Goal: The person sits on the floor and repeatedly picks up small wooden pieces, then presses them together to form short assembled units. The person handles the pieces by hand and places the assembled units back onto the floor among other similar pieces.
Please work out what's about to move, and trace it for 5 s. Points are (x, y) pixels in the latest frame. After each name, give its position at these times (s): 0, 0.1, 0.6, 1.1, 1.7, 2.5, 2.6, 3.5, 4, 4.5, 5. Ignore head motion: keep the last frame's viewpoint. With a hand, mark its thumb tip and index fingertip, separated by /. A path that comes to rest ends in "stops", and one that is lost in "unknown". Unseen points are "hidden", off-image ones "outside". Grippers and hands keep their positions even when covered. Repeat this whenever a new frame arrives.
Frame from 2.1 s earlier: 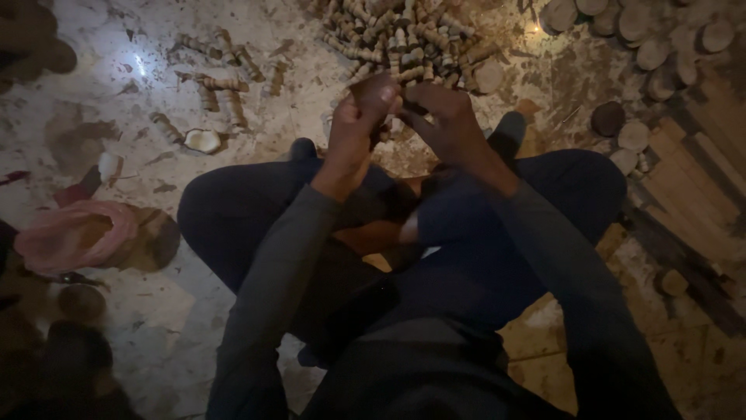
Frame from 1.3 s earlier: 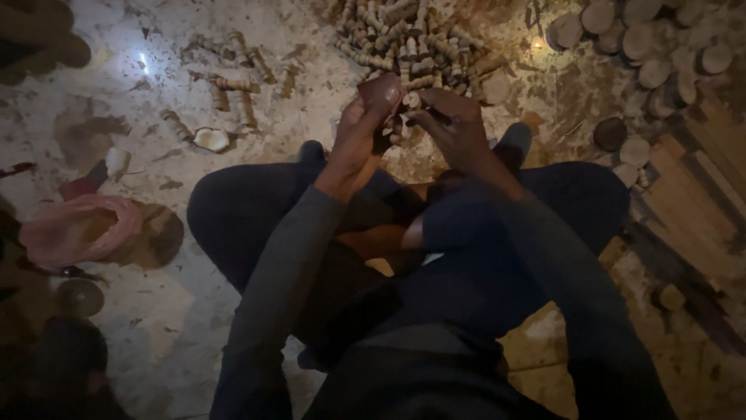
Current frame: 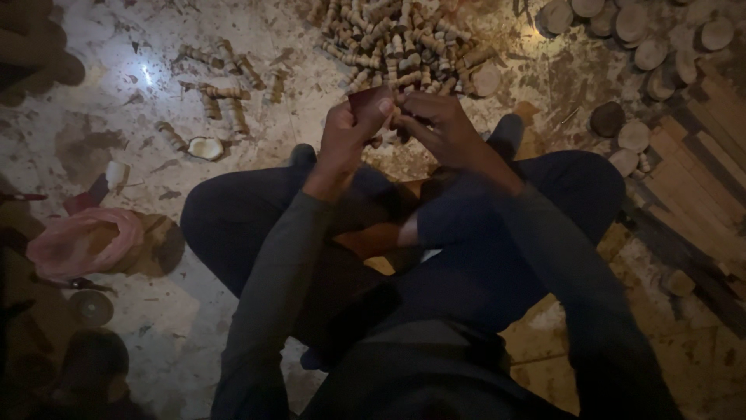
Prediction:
reddish-brown sandpaper piece: (368, 103) (367, 101) (367, 101) (368, 95) (367, 95) (351, 91) (363, 97) stops
left hand: (385, 100)/(391, 108) (381, 99)/(387, 106) (384, 99)/(391, 103) (380, 96)/(385, 95) (374, 95)/(384, 89) (359, 87)/(370, 90) (371, 97)/(381, 93) (375, 95)/(382, 107) (369, 90)/(369, 91) (367, 102)/(372, 86) (375, 96)/(374, 75)
right hand: (400, 122)/(396, 117) (397, 122)/(395, 112) (392, 124)/(391, 113) (391, 122)/(395, 113) (407, 115)/(402, 103) (395, 106)/(392, 91) (398, 108)/(394, 92) (399, 112)/(400, 99) (388, 118)/(392, 103) (384, 121)/(387, 103) (397, 104)/(395, 88)

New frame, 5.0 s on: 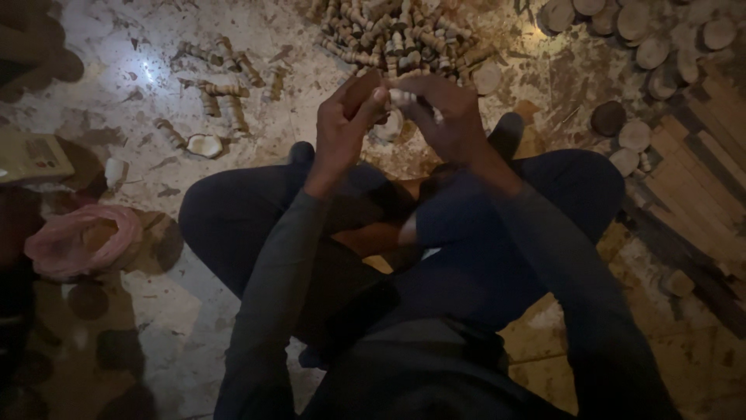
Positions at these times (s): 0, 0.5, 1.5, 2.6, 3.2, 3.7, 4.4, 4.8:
left hand: (378, 93)/(377, 73) (382, 101)/(384, 80) (368, 91)/(368, 79) (377, 98)/(374, 78) (382, 94)/(379, 85) (374, 90)/(372, 76) (362, 87)/(368, 79) (370, 94)/(372, 74)
right hand: (400, 102)/(399, 85) (404, 95)/(404, 91) (393, 111)/(399, 92) (399, 109)/(399, 97) (397, 107)/(397, 102) (393, 116)/(396, 89) (392, 113)/(394, 92) (395, 107)/(399, 91)

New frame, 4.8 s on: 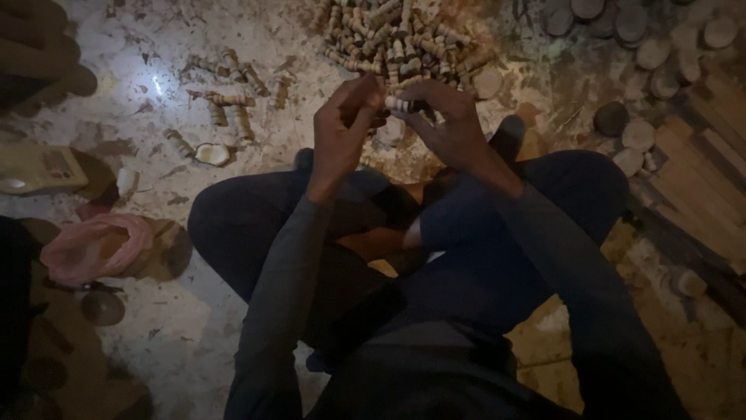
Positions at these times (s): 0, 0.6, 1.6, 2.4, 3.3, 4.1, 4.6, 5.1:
reddish-brown sandpaper piece: (365, 94) (369, 99) (360, 94) (364, 97) (363, 91) (327, 88) (332, 85) (349, 89)
small turned wooden spindle: (397, 104) (399, 103) (391, 107) (398, 104) (394, 105) (376, 113) (392, 99) (395, 105)
left hand: (372, 100)/(374, 81) (375, 104)/(376, 82) (371, 94)/(372, 86) (373, 98)/(375, 85) (378, 96)/(376, 92) (341, 83)/(340, 72) (351, 89)/(345, 71) (367, 94)/(376, 106)

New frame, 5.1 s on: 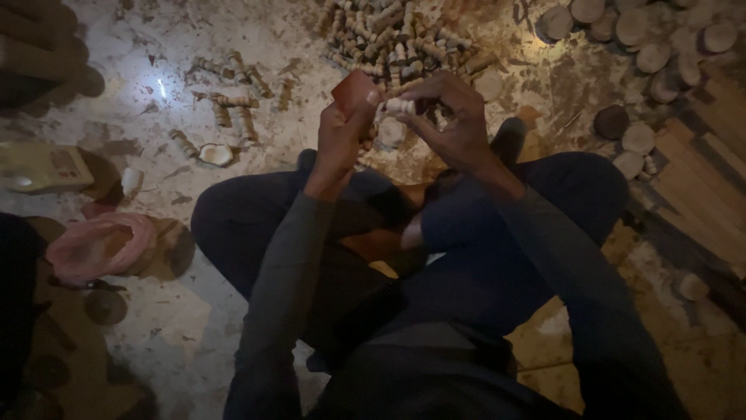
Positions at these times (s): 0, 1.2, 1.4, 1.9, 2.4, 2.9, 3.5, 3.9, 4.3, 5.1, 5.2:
reddish-brown sandpaper piece: (353, 91) (373, 111) (371, 100) (358, 95) (365, 95) (359, 96) (386, 113) (284, 84) (318, 96) (179, 47) (177, 42)
small turned wooden spindle: (399, 106) (408, 115) (402, 113) (392, 116) (397, 114) (405, 95) (297, 109) hidden hidden hidden hidden
left hand: (371, 95)/(380, 108) (390, 115)/(389, 97) (387, 107)/(390, 120) (370, 94)/(382, 102) (381, 100)/(384, 110) (372, 96)/(365, 83) (392, 126)/(401, 102) (304, 84)/(291, 73) (325, 106)/(315, 88) (215, 43)/(192, 47) (201, 39)/(181, 45)
right hand: (397, 117)/(407, 99) (398, 123)/(399, 103) (406, 126)/(404, 106) (400, 127)/(403, 113) (399, 126)/(401, 113) (406, 107)/(411, 94) (299, 107)/(292, 98) (336, 133)/(337, 125) (355, 135)/(358, 124) (394, 140)/(397, 132) (394, 144)/(397, 132)

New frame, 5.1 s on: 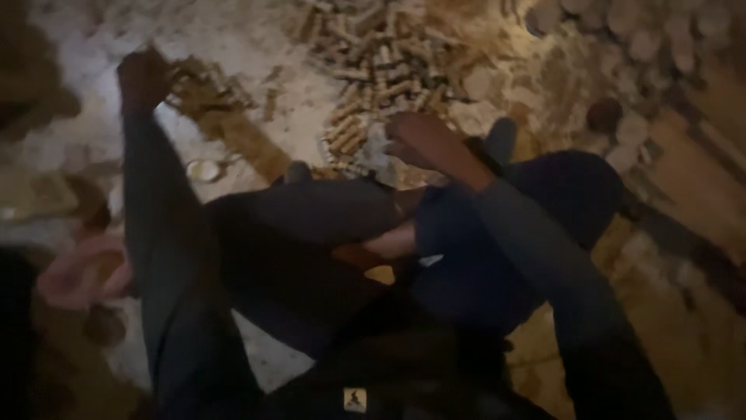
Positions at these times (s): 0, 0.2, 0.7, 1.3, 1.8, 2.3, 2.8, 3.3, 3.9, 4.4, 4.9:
reddish-brown sandpaper piece: (157, 58) (155, 54) hidden hidden (349, 103) (369, 111) (387, 114) (376, 110) (389, 122) stops
round wooden disc: (379, 141) (379, 141) (382, 137) (386, 126) (389, 108) (392, 115) (393, 115) (394, 121) (398, 124) stops
left hand: (195, 52)/(171, 58) (179, 49)/(159, 56) (162, 56)/(168, 62) (264, 70)/(264, 55) (348, 105)/(353, 85) (372, 108)/(364, 97) (379, 112)/(370, 107) (381, 108)/(374, 94) (385, 109)/(374, 102) (385, 111)/(381, 106) (390, 109)/(381, 105)
right hand: (387, 142)/(390, 133) (388, 146)/(390, 133) (381, 126)/(382, 111) (388, 131)/(385, 118) (404, 89)/(391, 74) (411, 78)/(369, 89) (413, 79)/(369, 98) (419, 82)/(378, 109) (427, 84)/(374, 92) (433, 82)/(375, 89) (431, 74)/(379, 108)

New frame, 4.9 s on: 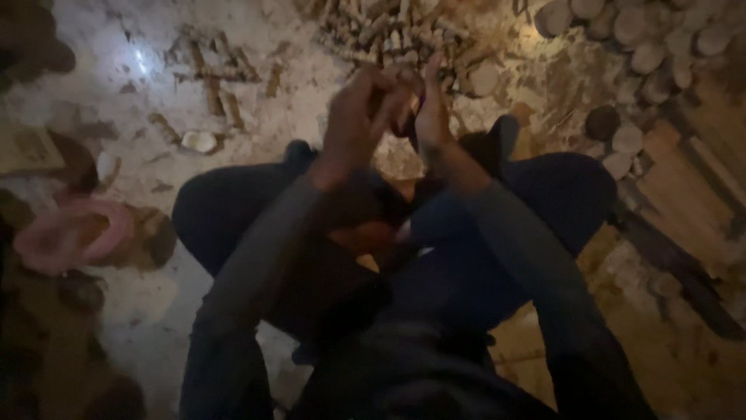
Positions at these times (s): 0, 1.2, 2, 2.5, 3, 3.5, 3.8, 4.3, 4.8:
reddish-brown sandpaper piece: (399, 103) (373, 81) (342, 68) (352, 70) (360, 75) (349, 70) (343, 58) (373, 86) (371, 92)
round wooden disc: (411, 107) (389, 95) (382, 76) (382, 76) (387, 79) (380, 76) (383, 90) (393, 94) (390, 96)
left hand: (400, 91)/(392, 86) (365, 67)/(357, 61) (348, 59)/(338, 61) (356, 61)/(348, 56) (353, 65)/(345, 63) (349, 64)/(345, 53) (343, 65)/(330, 33) (376, 84)/(381, 68) (385, 92)/(389, 74)
right hand: (443, 61)/(387, 91) (386, 92)/(384, 60) (394, 87)/(394, 70) (394, 85)/(395, 70) (395, 86)/(395, 67) (394, 84)/(395, 65) (399, 81)/(391, 63) (398, 86)/(387, 62) (375, 117)/(381, 55)

